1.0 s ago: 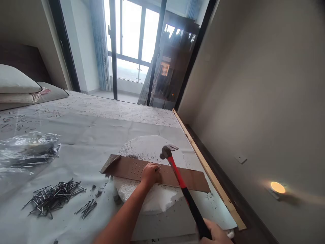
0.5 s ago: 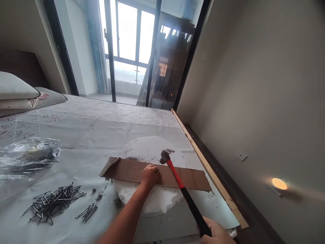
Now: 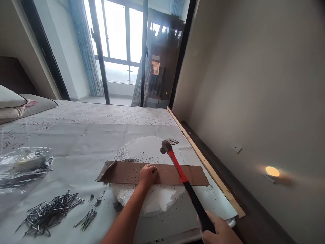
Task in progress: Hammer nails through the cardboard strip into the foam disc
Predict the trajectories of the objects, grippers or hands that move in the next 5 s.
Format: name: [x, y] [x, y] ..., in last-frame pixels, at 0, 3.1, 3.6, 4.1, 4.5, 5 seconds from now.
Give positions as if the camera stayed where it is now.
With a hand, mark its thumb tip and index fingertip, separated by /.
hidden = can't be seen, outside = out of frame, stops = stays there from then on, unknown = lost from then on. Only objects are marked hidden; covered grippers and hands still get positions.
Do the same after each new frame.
red and black claw hammer: [185, 182] hidden hidden hidden [179, 188] [184, 183]
left hand: [155, 172]/[158, 172] [161, 168]/[162, 170] [161, 169]/[161, 172] stops

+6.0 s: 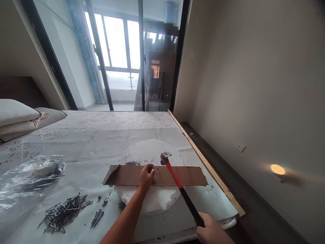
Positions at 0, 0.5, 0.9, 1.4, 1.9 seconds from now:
red and black claw hammer: [180, 187] [176, 197] [178, 205] stops
left hand: [154, 170]/[155, 167] [128, 203]/[129, 201] [85, 243]/[87, 240] outside [97, 227]/[100, 220]
right hand: [197, 232]/[196, 230] [194, 242]/[189, 236] outside outside outside

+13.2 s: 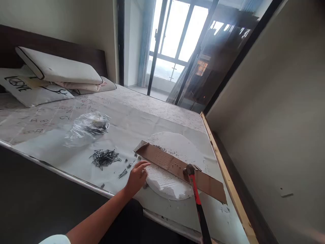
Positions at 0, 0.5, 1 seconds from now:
steel nail: hidden [118, 175] [127, 165]
left hand: [143, 170]/[149, 164] [118, 177]/[118, 179] [128, 170]/[129, 168]

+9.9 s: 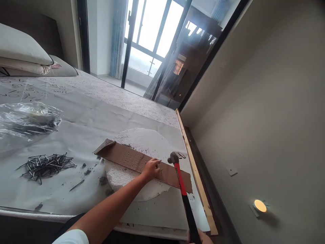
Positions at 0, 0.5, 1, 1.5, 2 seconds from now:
red and black claw hammer: hidden hidden [172, 207] [173, 198] [196, 203]
steel nail: [77, 185] [77, 185] [78, 188] [99, 164] [160, 163]
left hand: [157, 168]/[163, 162] [115, 173]/[123, 167] [69, 194]/[72, 194] [99, 174]/[99, 174] [164, 165]/[162, 168]

